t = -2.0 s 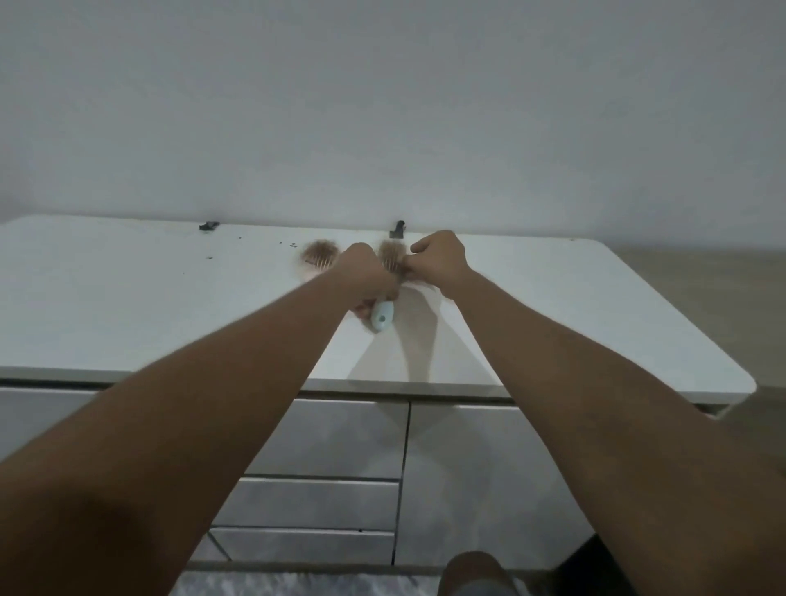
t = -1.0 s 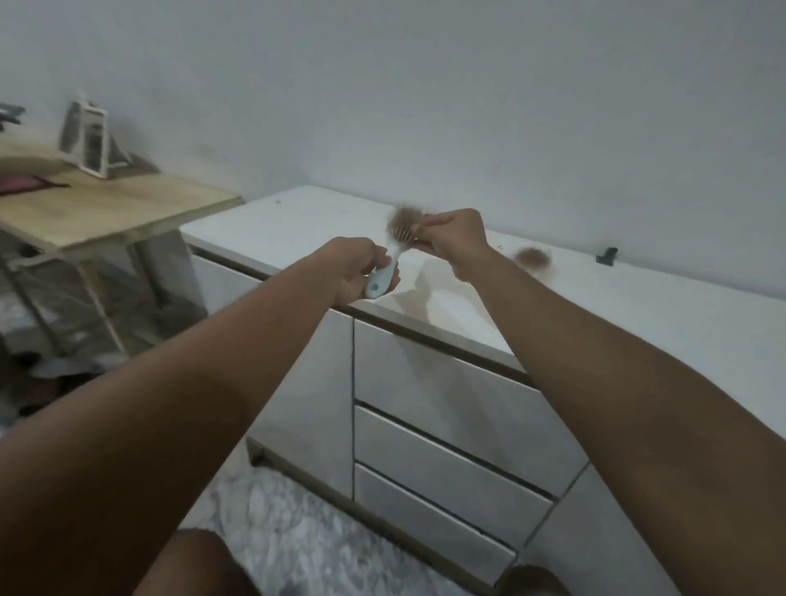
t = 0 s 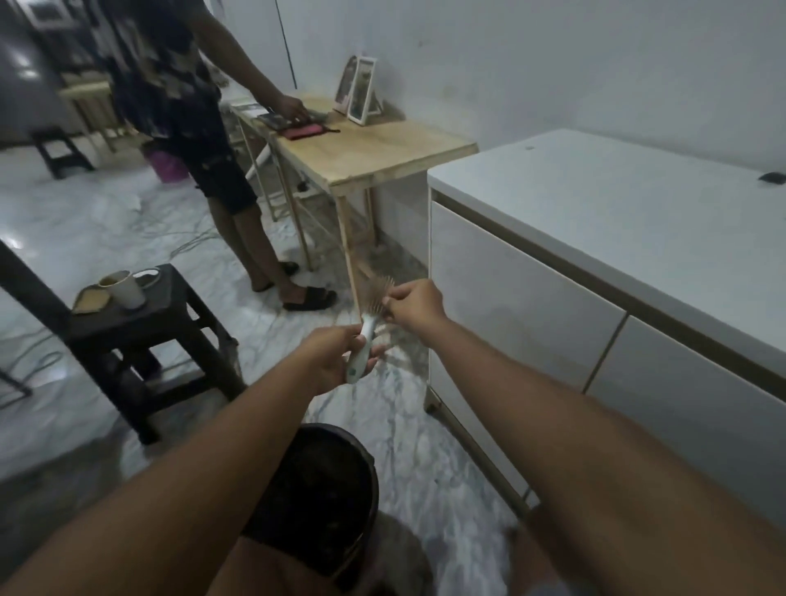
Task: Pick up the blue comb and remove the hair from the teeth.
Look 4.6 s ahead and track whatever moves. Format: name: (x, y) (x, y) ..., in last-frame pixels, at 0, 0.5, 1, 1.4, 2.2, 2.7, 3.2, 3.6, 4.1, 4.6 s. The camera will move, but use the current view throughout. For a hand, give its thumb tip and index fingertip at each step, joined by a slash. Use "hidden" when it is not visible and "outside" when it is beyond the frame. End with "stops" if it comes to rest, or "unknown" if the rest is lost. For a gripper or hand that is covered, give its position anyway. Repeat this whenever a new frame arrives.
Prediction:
light blue hairbrush: (368, 327) (366, 351) (287, 416) (283, 454) (288, 519) (282, 515) (266, 533) (276, 526) (275, 518) (272, 527)
left hand: (361, 346)/(367, 334) (362, 359)/(370, 357) (281, 430)/(293, 418) (277, 464)/(284, 454) (287, 534)/(299, 530) (282, 526)/(295, 526) (271, 539)/(281, 540) (278, 532)/(290, 530) (278, 530)/(285, 519) (277, 543)/(281, 532)
right hand: (386, 302)/(384, 304) (384, 329)/(383, 326) (302, 395)/(302, 383) (290, 429)/(292, 420) (313, 477)/(310, 480) (297, 474)/(313, 466) (320, 453)/(314, 466) (293, 485)/(307, 470) (313, 482)/(310, 488) (318, 445)/(316, 447)

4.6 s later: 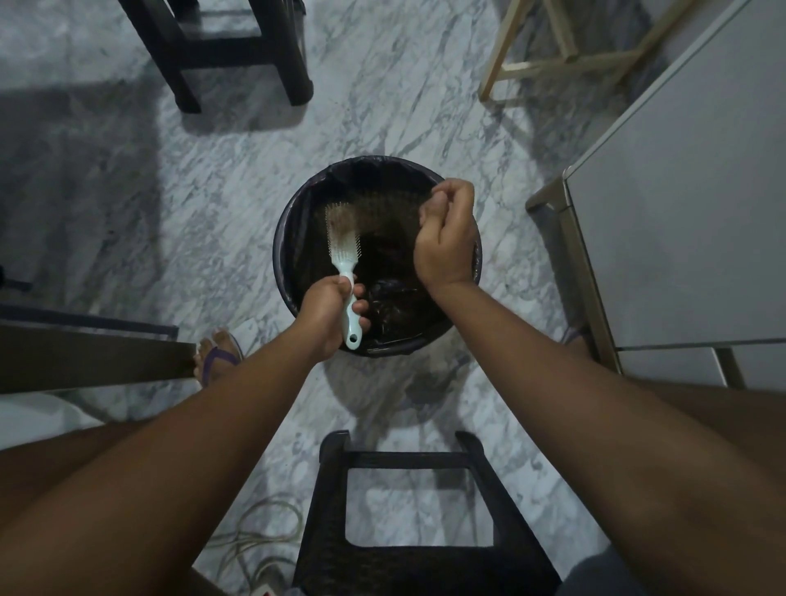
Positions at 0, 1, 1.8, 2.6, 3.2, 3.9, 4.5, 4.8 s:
light blue hairbrush: (346, 273) (363, 272) (358, 267) (360, 273) (356, 278) (356, 272) (361, 269) (367, 269)
left hand: (351, 293)/(357, 282) (364, 283)/(379, 278) (358, 280)/(373, 273) (359, 290)/(374, 276) (356, 288)/(368, 287) (357, 281)/(367, 280) (362, 277)/(373, 273) (368, 285)/(379, 273)
right hand: (445, 197)/(438, 198) (375, 206)/(371, 203) (380, 210)/(399, 177) (424, 250)/(421, 247) (365, 239)/(371, 220) (414, 176)/(409, 184) (357, 228)/(367, 191) (370, 210)/(366, 203)

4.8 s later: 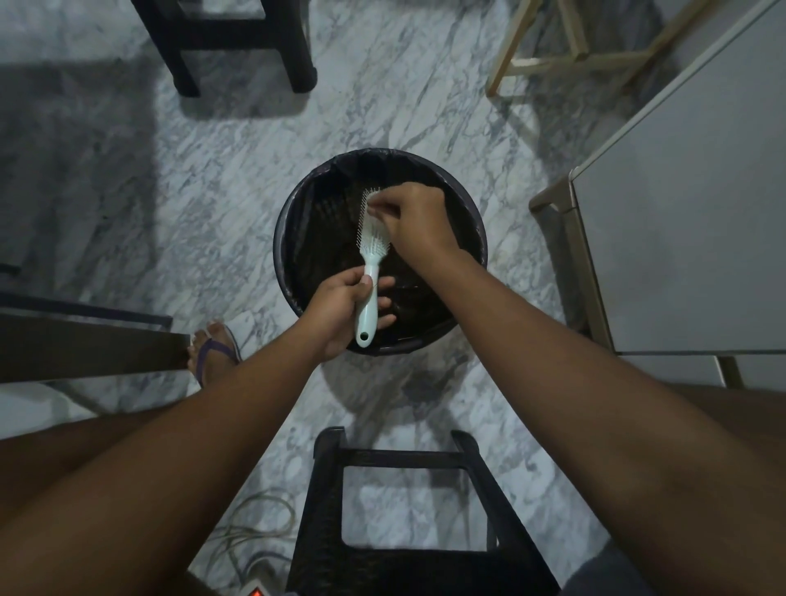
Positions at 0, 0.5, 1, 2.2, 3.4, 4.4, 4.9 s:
light blue hairbrush: (371, 265) (362, 263) (375, 261) (369, 269) (376, 267) (358, 258) (351, 257)
left hand: (371, 282)/(383, 270) (362, 276)/(372, 263) (374, 282)/(389, 267) (370, 290)/(386, 280) (373, 284)/(387, 277) (357, 279)/(370, 271) (351, 279)/(366, 268)
right hand: (376, 205)/(372, 198) (411, 153)/(403, 145) (372, 218)/(391, 184) (383, 212)/(390, 207) (372, 217)/(383, 210) (387, 202)/(393, 242) (412, 261)/(418, 238)

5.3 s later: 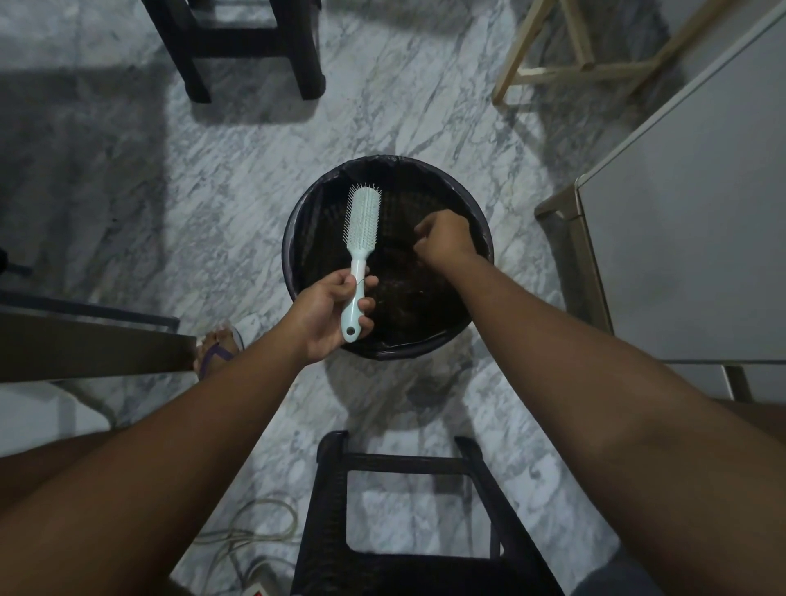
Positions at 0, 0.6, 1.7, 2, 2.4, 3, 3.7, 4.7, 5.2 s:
light blue hairbrush: (359, 262) (379, 275) (362, 265) (361, 256) (356, 252) (380, 271) (369, 270) (368, 252) (364, 268)
left hand: (357, 284)/(373, 274) (378, 295)/(390, 286) (363, 287)/(376, 277) (363, 280)/(377, 268) (359, 276)/(373, 263) (382, 294)/(395, 284) (370, 290)/(381, 279) (368, 275)/(382, 264) (366, 287)/(376, 277)
right hand: (419, 248)/(415, 236) (375, 199)/(375, 199) (403, 227)/(390, 196) (395, 224)/(380, 225) (402, 263)/(402, 256) (373, 188)/(378, 191) (370, 219)/(383, 203) (392, 199)/(391, 216) (382, 195)/(390, 192)

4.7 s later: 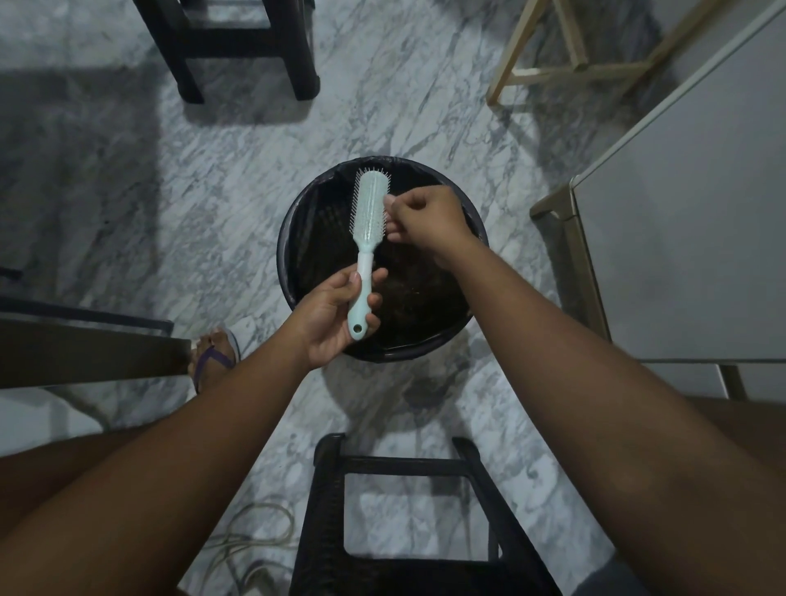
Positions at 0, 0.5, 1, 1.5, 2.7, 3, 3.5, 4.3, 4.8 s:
light blue hairbrush: (365, 254) (360, 270) (370, 277) (367, 281) (359, 270) (363, 277) (360, 274) (372, 267) (367, 274)
left hand: (365, 277)/(378, 266) (363, 290)/(373, 279) (373, 298)/(382, 288) (369, 305)/(381, 294) (363, 290)/(374, 280) (365, 298)/(376, 288) (362, 294)/(374, 284) (374, 285)/(382, 275) (369, 294)/(380, 285)
right hand: (389, 201)/(387, 218) (378, 197)/(386, 193) (362, 209)/(377, 202) (406, 187)/(414, 213) (395, 209)/(392, 212) (379, 221)/(388, 231) (365, 235)/(377, 249) (369, 220)/(375, 219) (408, 158)/(404, 180)

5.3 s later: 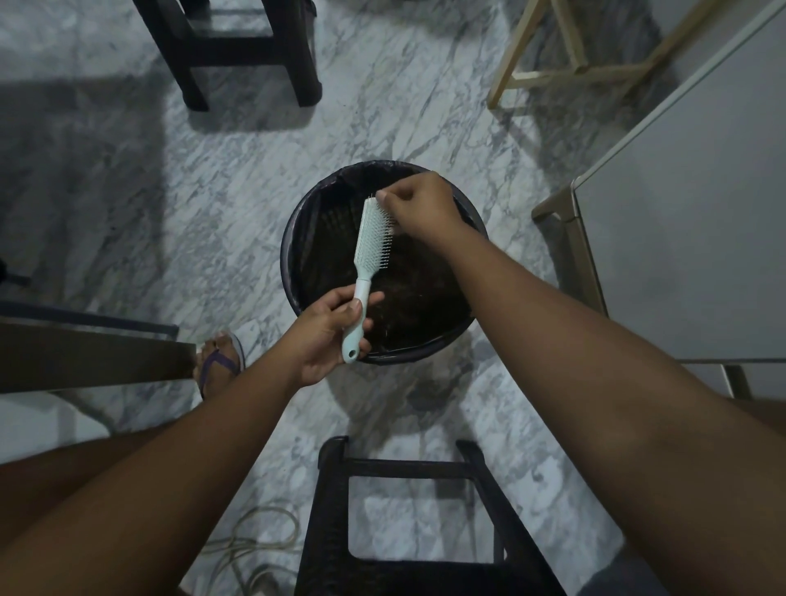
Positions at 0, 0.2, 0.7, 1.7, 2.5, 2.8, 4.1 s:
light blue hairbrush: (364, 279) (363, 276) (351, 266) (365, 270) (357, 269) (369, 275) (364, 276)
left hand: (365, 304)/(373, 293) (363, 300)/(377, 288) (352, 284)/(366, 271) (364, 294)/(380, 279) (357, 292)/(373, 277) (373, 295)/(382, 284) (368, 295)/(379, 282)
right hand: (381, 195)/(381, 203) (393, 201)/(393, 206) (417, 223)/(405, 259) (387, 183)/(366, 197) (402, 254)/(407, 262) (331, 238)/(374, 180) (407, 209)/(396, 215)

